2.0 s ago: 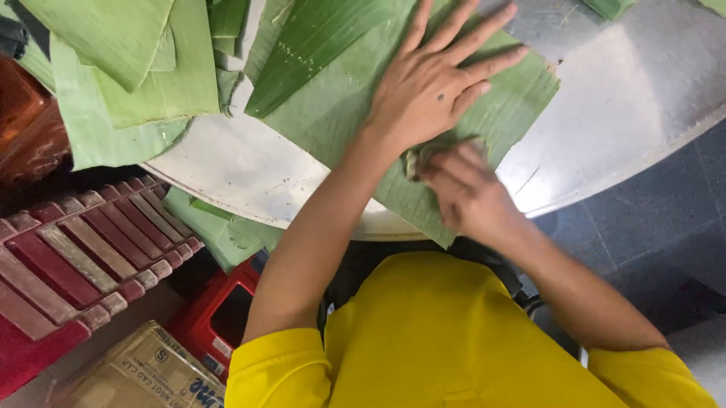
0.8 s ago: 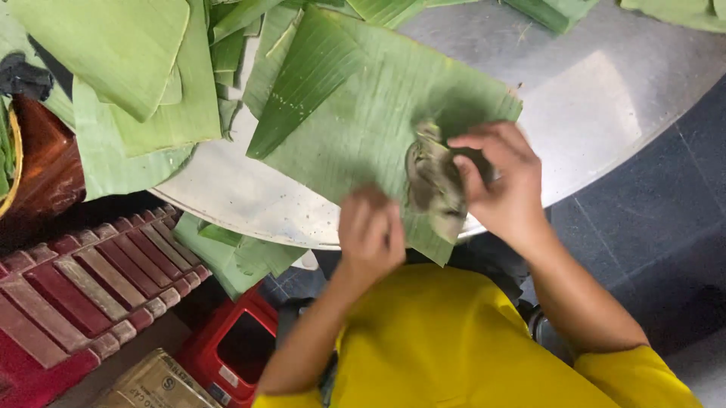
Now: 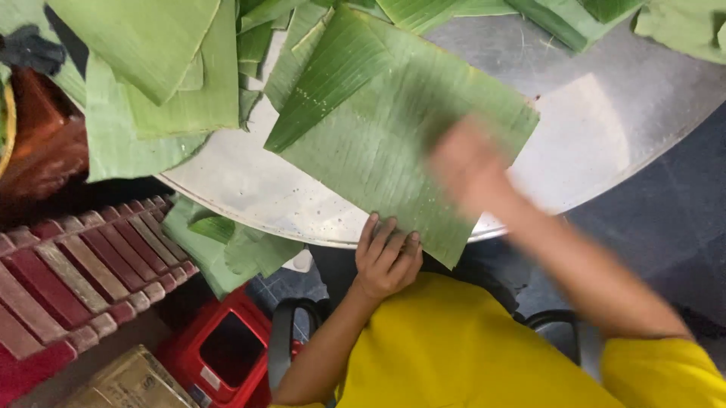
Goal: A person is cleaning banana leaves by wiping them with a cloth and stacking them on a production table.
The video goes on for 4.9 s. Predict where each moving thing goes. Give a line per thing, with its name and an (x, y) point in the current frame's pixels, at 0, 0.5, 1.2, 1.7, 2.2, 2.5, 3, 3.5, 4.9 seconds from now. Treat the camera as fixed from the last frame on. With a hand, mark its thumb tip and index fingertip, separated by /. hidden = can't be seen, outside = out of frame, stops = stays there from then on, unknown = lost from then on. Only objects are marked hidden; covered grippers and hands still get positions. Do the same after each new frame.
grey-green wiping cloth: (445, 142) (421, 97) (359, 137) (426, 106) (360, 144) (378, 86) (320, 156) (318, 109) (322, 179)
large banana leaf: (403, 130) (401, 133) (403, 131) (435, 172) (426, 150) (422, 153) (420, 144) stops
left hand: (417, 243)/(419, 237) (414, 253)/(413, 241) (413, 247)/(413, 242) (384, 210)/(370, 174) (362, 219)/(295, 136) (367, 206)/(288, 138) (369, 208)/(279, 140) (367, 214)/(332, 188) (338, 201)/(295, 162)
right hand: (415, 137)/(418, 134) (432, 125)/(417, 130) (361, 149)/(360, 154) (422, 131)/(436, 130) (371, 176)/(358, 161) (402, 108)/(385, 115) (348, 168)/(323, 170) (323, 136)/(316, 125) (335, 201)/(336, 202)

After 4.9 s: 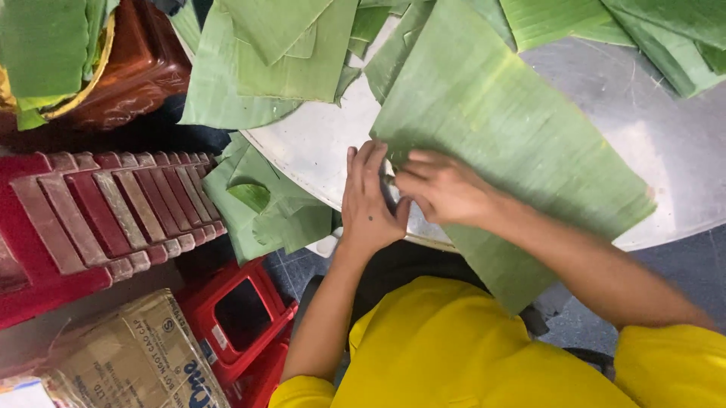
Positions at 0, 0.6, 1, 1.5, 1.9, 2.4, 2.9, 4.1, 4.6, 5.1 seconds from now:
grey-green wiping cloth: (397, 168) (450, 101) (591, 64) (568, 135) (558, 154) (563, 134) (554, 112) (700, 188) outside (519, 175)
large banana leaf: (510, 153) (516, 155) (512, 159) (523, 140) (531, 124) (519, 114) (517, 112) (534, 140) (594, 147) (551, 174)
left hand: (410, 191)/(384, 145) (425, 191)/(407, 159) (420, 177)/(410, 162) (477, 161)/(461, 140) (557, 248)/(531, 145) (550, 248)/(525, 146) (550, 247)/(528, 144) (536, 268)/(568, 256) (407, 131)/(360, 115) (416, 223)/(415, 215)
right hand: (404, 192)/(405, 192) (446, 165)/(442, 138) (589, 92)/(583, 93) (556, 161)/(561, 162) (556, 186)/(543, 190) (557, 147)/(541, 154) (551, 136)/(547, 124) outside (714, 177)/outside unknown

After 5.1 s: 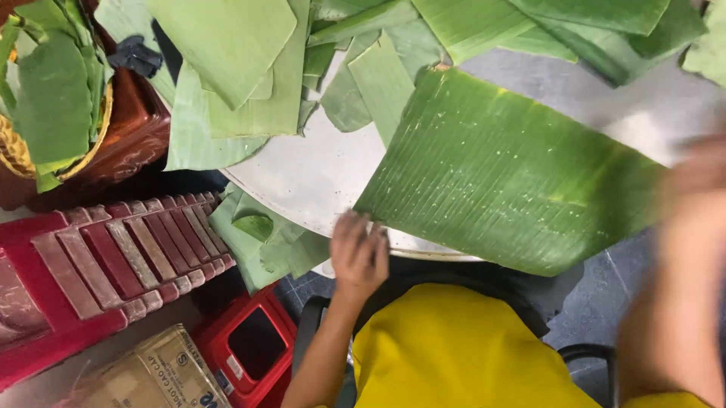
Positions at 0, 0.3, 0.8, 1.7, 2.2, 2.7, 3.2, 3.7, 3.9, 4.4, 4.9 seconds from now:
grey-green wiping cloth: (481, 174) (371, 195) (357, 201) (400, 159) (492, 125) (554, 121) (503, 70) (446, 112) (439, 141) (449, 135) (461, 162)
large banana leaf: (505, 170) (513, 163) (511, 168) (508, 163) (510, 179) (508, 174) (516, 186) (507, 114) (502, 114) (502, 114) (503, 120)
left hand: (385, 232)/(382, 224) (394, 242)/(389, 237) (385, 246)/(382, 236) (388, 242)/(395, 226) (385, 238)/(393, 223) (397, 235)/(398, 223) (400, 236)/(398, 226) (448, 215)/(408, 158) (445, 206)/(406, 152) (425, 187)/(401, 152) (424, 186)/(400, 149)

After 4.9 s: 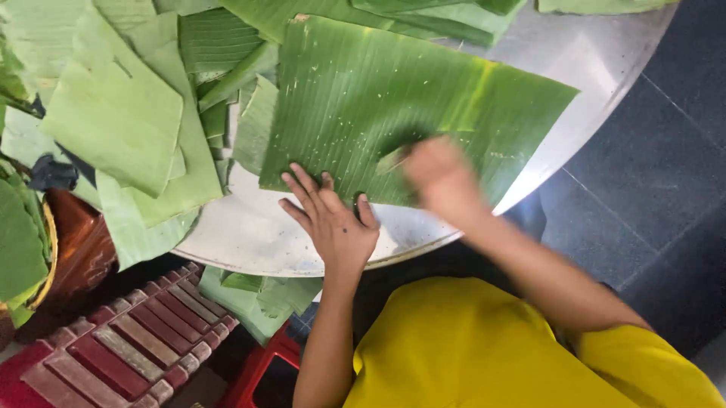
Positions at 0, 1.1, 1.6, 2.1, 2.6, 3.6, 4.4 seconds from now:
grey-green wiping cloth: (397, 159) (543, 52) (596, 46) (597, 29) (570, 45) (562, 81) (562, 81)
large banana leaf: (408, 113) (415, 127) (341, 123) (327, 136) (322, 138) (323, 185) (324, 186)
left hand: (362, 197)/(325, 173) (440, 213)/(422, 169) (282, 187)/(256, 160) (280, 188)/(261, 178) (277, 191)/(269, 172) (378, 227)/(357, 216) (389, 226)/(355, 217)
right hand: (429, 183)/(418, 169) (537, 85)/(539, 73) (623, 35)/(627, 40) (608, 30)/(604, 28) (586, 59)/(581, 50) (428, 186)/(440, 156) (406, 227)/(406, 228)

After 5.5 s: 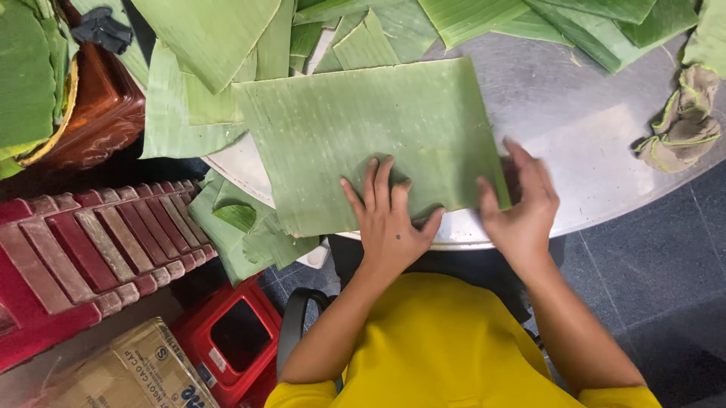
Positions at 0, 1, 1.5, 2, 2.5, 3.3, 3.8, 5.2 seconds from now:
large banana leaf: (374, 145) (382, 143) (384, 143) (376, 140) (380, 141) (372, 157) (404, 172) hidden
torn banana leaf piece: hidden hidden hidden hidden (487, 134) (574, 70) (543, 34) hidden
left hand: (439, 207)/(410, 187) (437, 207)/(410, 188) (440, 206)/(410, 187) (439, 207)/(410, 188) (434, 207)/(411, 186) (393, 121)/(394, 76) (355, 124)/(349, 113) (260, 194)/(246, 178)
right hand: (480, 179)/(497, 154) (502, 188)/(491, 187) (453, 214)/(456, 216) (453, 207)/(458, 222) (462, 191)/(470, 213) (671, 70)/(673, 64) (645, 19)/(661, 7) (440, 7)/outside

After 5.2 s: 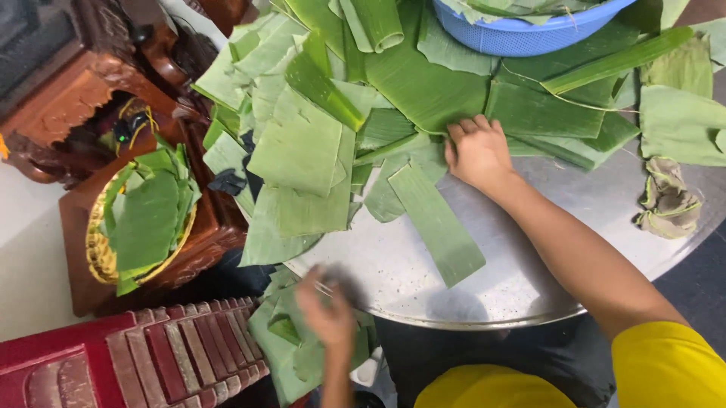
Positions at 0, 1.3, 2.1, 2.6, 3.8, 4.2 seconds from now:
grey-green wiping cloth: (667, 201) (667, 201) (658, 179) (655, 183) (666, 206) (666, 206)
ragged banana leaf sheet: hidden outside (454, 220) (440, 217) (417, 225) (234, 171)
pale square banana leaf: hidden hidden (514, 199) (508, 181) (497, 243) (550, 223)
left hand: (329, 285)/(319, 272) (374, 269)/(381, 263) (408, 255)/(388, 248) (470, 304)/(474, 295) (372, 285)/(368, 266) (199, 233)/(181, 246)
right hand: (448, 147)/(451, 128) outside (641, 212)/(653, 182) (657, 203)/(667, 177) (543, 217)/(535, 212) (601, 141)/(599, 123)

